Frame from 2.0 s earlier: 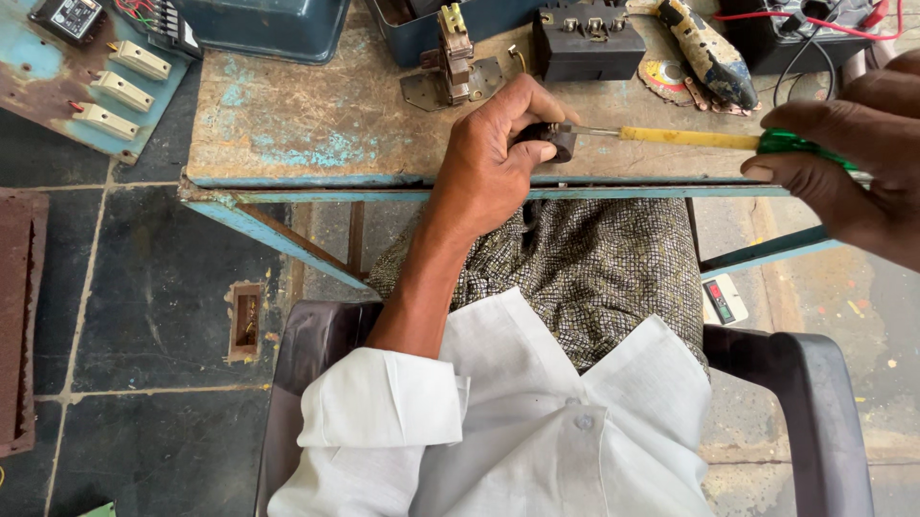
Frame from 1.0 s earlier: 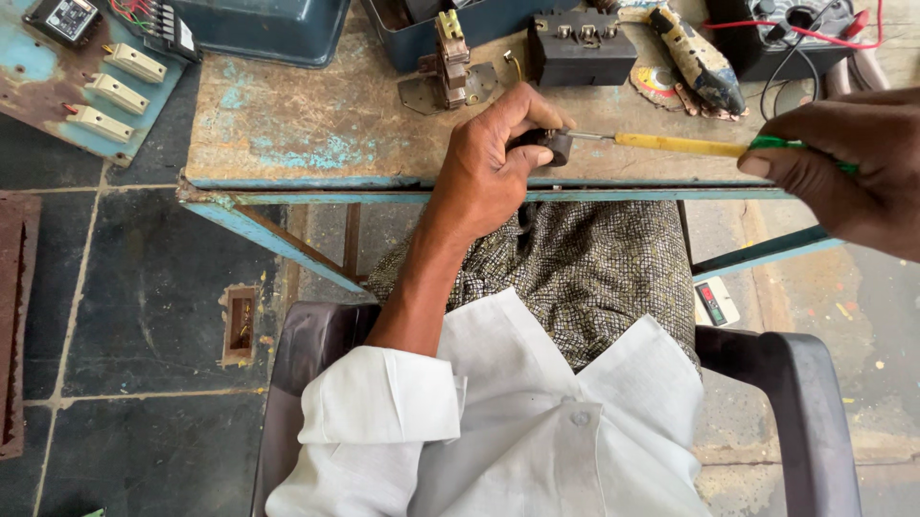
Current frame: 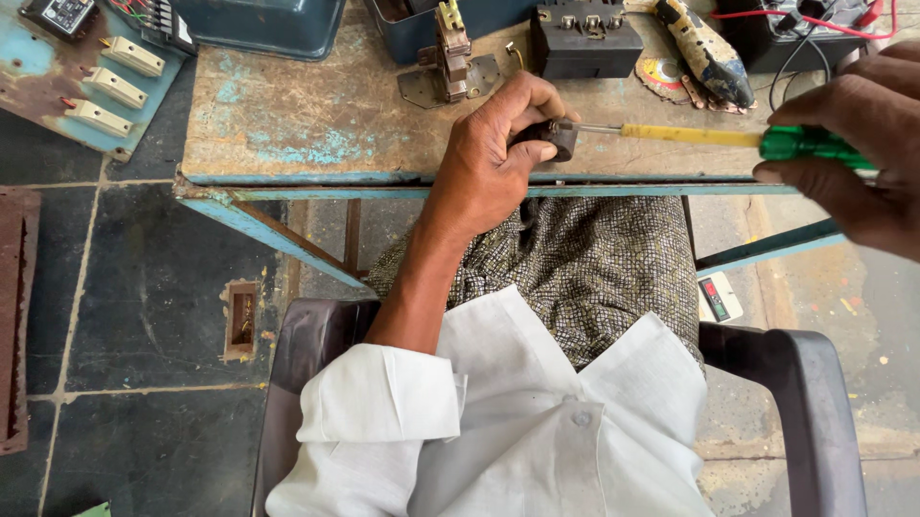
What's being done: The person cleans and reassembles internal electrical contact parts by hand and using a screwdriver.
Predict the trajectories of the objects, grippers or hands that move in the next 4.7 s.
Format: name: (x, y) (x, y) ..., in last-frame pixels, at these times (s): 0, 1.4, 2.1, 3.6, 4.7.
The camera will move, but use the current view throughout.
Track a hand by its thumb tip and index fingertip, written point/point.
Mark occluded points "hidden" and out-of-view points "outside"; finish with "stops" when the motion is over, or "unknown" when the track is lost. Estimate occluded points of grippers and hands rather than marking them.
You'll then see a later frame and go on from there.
green-handled screwdriver with yellow shaft: (726, 138) (720, 149) (722, 152) (717, 156) (635, 130)
left hand: (549, 149)/(562, 118) (559, 146)/(567, 122) (554, 136)/(562, 125) (561, 153)/(565, 121) (581, 160)/(579, 125)
right hand: (758, 182)/(774, 131) (749, 178)/(761, 157) (752, 207)/(767, 137) (738, 202)/(720, 137) (662, 153)/(648, 120)

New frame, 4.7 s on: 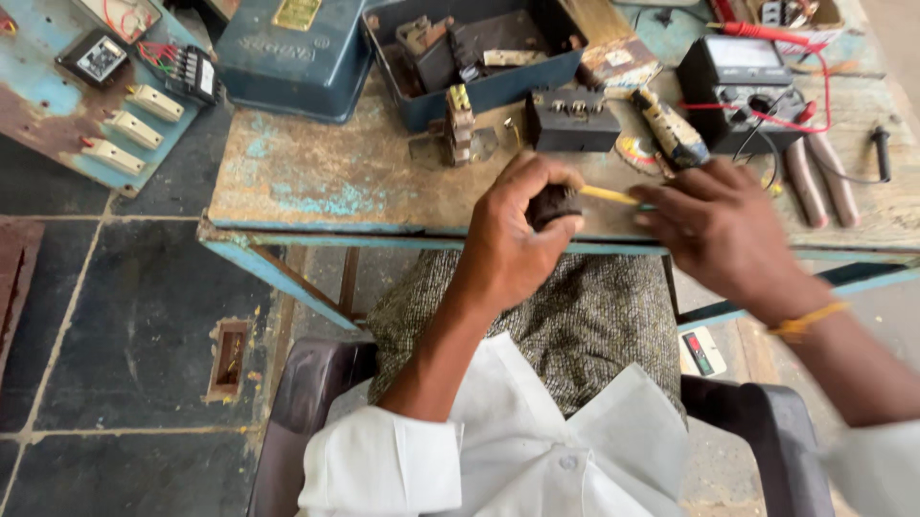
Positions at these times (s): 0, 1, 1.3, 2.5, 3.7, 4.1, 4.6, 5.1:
green-handled screwdriver with yellow shaft: (621, 198) (605, 188) stops
small black contactor coil: (553, 207) (611, 228) (613, 236) (633, 248) (627, 262) (628, 261) (622, 248) (582, 221)
left hand: (575, 222)/(575, 192) (591, 230)/(616, 191) (599, 233)/(620, 196) (664, 273)/(669, 199) (668, 288)/(671, 211) (643, 288)/(673, 218) (626, 267)/(673, 203) (601, 251)/(610, 195)
right hand: (644, 219)/(633, 190) (617, 242)/(620, 212) (624, 241)/(619, 212) (660, 268)/(668, 233) (649, 261)/(649, 235) (656, 263)/(652, 234) (650, 261)/(654, 233) (653, 204)/(652, 174)

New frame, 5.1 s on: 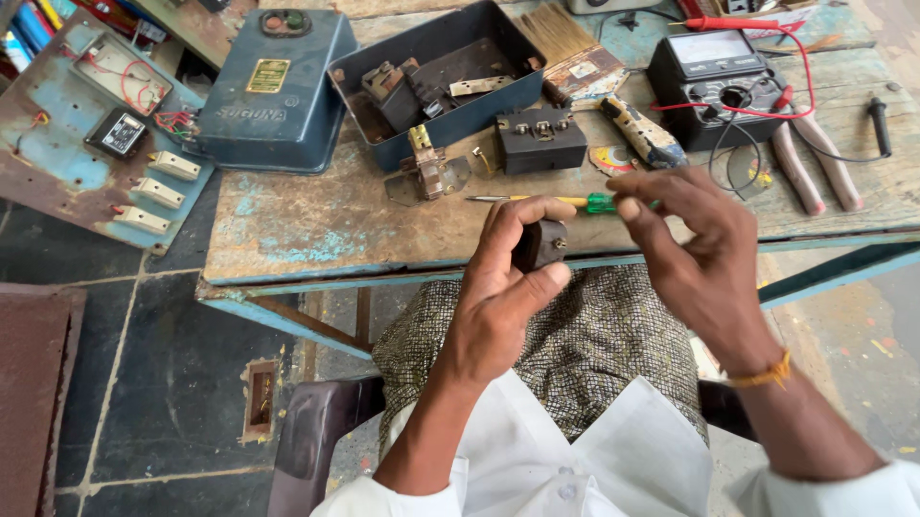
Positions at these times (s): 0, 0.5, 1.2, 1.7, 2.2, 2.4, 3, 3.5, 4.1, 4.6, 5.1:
green-handled screwdriver with yellow shaft: (575, 201) (587, 202) (629, 287) (627, 291) (628, 290) (627, 291) (626, 293) (624, 290) (628, 243) (614, 226) (603, 214)
small black contactor coil: (542, 244) (505, 237) (480, 242) (485, 243) (484, 241) (484, 241) (484, 242) (483, 240) (479, 229) (476, 219) (473, 218)
left hand: (565, 273)/(568, 214) (496, 245)/(511, 214) (453, 226)/(487, 229) (464, 228)/(492, 229) (464, 228)/(492, 226) (465, 225)/(492, 224) (467, 228)/(495, 224) (477, 229)/(499, 223) (473, 216)/(493, 214) (469, 206)/(490, 207) (474, 203)/(486, 202)
right hand: (621, 214)/(617, 183) (622, 217)/(634, 204) (670, 316)/(663, 284) (663, 328)/(671, 282) (664, 329)/(673, 281) (665, 332)/(672, 284) (664, 332)/(671, 287) (660, 328)/(668, 280) (665, 278)/(667, 227) (653, 241)/(658, 212) (637, 235)/(650, 189)

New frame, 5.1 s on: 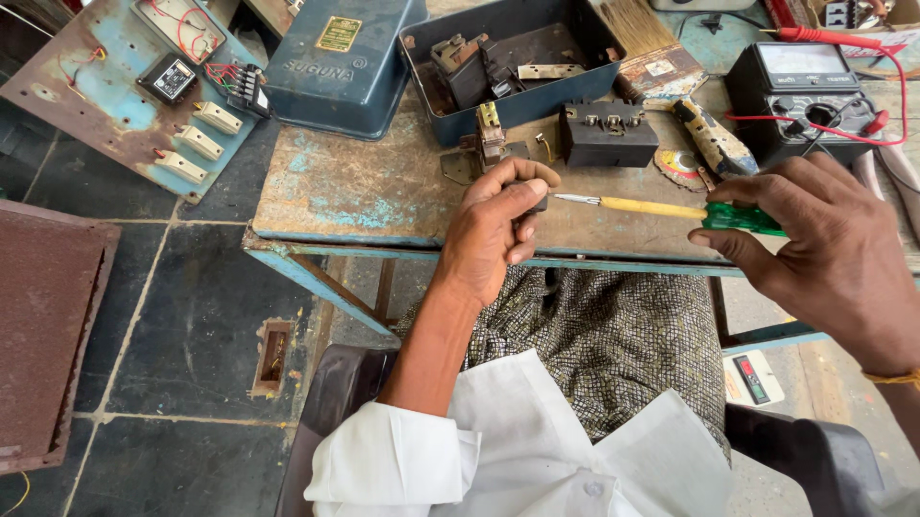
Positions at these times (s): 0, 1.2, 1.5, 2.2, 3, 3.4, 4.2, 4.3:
green-handled screwdriver with yellow shaft: (681, 211) (642, 190) stops
left hand: (539, 184)/(550, 185) (520, 170)/(533, 177) (524, 173)/(540, 180) (560, 204)/(556, 183) (562, 208)/(567, 194) (562, 206)/(564, 193) (593, 222)/(597, 208) (595, 223)/(599, 205)
right hand: (704, 241)/(727, 195) (537, 205)/(537, 168) (538, 199)/(540, 168) (575, 200)/(573, 184) (594, 198)/(581, 207) (607, 215)/(607, 202) (627, 226)/(608, 226) (623, 229)/(608, 226)

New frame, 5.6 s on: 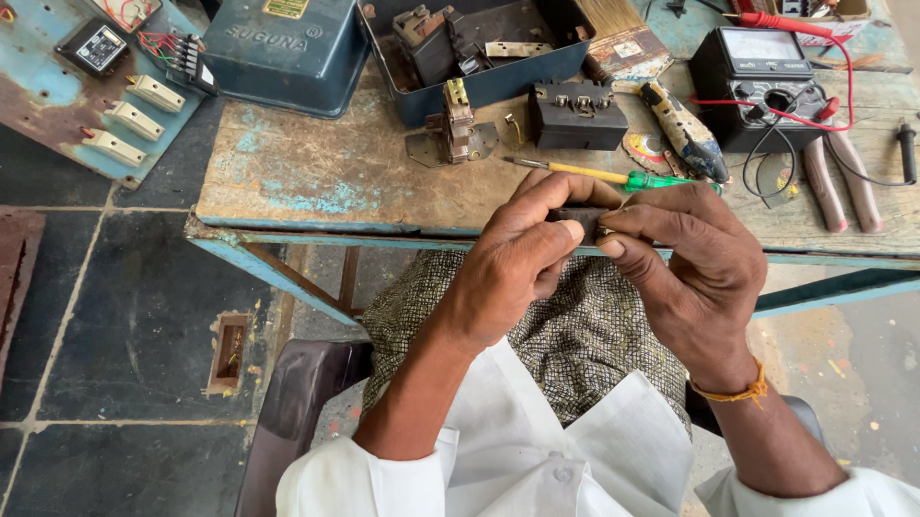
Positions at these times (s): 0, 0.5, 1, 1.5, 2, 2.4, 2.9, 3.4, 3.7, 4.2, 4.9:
small black contactor coil: (578, 224) (585, 229) (584, 245) (579, 237) (579, 256) (578, 259) (582, 260) (585, 259) (583, 260) (580, 259) (571, 239)
left hand: (574, 229)/(615, 197) (579, 219)/(609, 196) (580, 233)/(617, 222) (574, 246)/(597, 233) (576, 234)/(604, 235) (569, 234)/(610, 228) (564, 245)/(611, 225) (556, 243)/(611, 224) (551, 239)/(610, 228) (551, 243)/(608, 227) (522, 230)/(585, 221)
right hand: (600, 246)/(614, 217) (594, 247)/(615, 218) (592, 264)/(606, 232) (594, 256)/(609, 233) (591, 266)/(606, 240) (591, 269)/(602, 237) (597, 269)/(603, 239) (602, 265)/(600, 232) (600, 268)/(599, 234) (594, 268)/(596, 234) (654, 215)/(654, 197)

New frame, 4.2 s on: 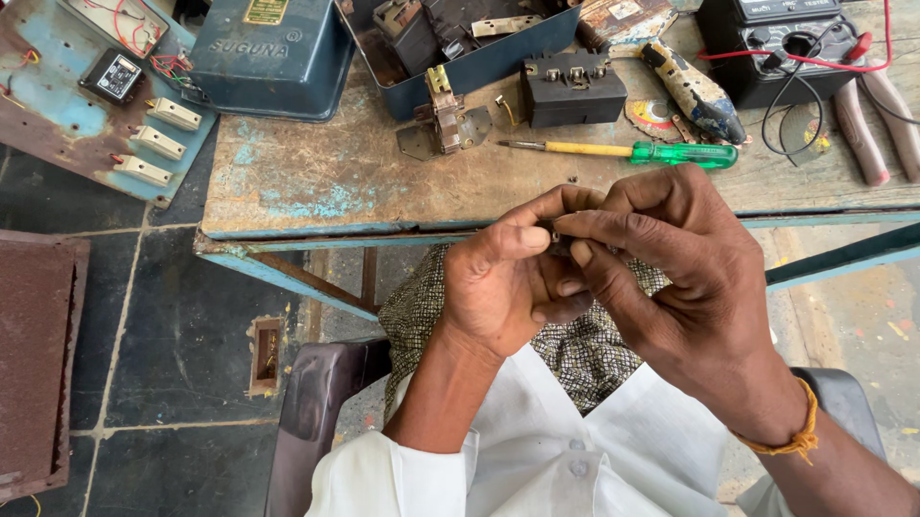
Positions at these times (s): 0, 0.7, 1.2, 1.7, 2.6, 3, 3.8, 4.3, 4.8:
small black contactor coil: (562, 244) (550, 225) (482, 201) (488, 203) (501, 210) (502, 215) (514, 195) (523, 195) (533, 200)
tiny metal screw: (572, 178) (572, 178) (572, 178) hidden hidden hidden hidden (546, 206) (559, 200)
left hand: (529, 232)/(595, 206) (495, 222)/(567, 203) (444, 193)/(495, 181) (456, 198)/(505, 184) (468, 208)/(523, 186) (477, 201)/(529, 184) (518, 195)/(544, 173) (531, 209)/(539, 165) (550, 209)/(551, 178)
right hand: (576, 252)/(572, 218) (641, 188)/(639, 169) (588, 189)/(584, 166) (579, 188)/(569, 173) (519, 222)/(516, 198) (510, 220)/(510, 193) (544, 207)/(545, 184) (555, 217)/(559, 187) (570, 208)/(571, 187)

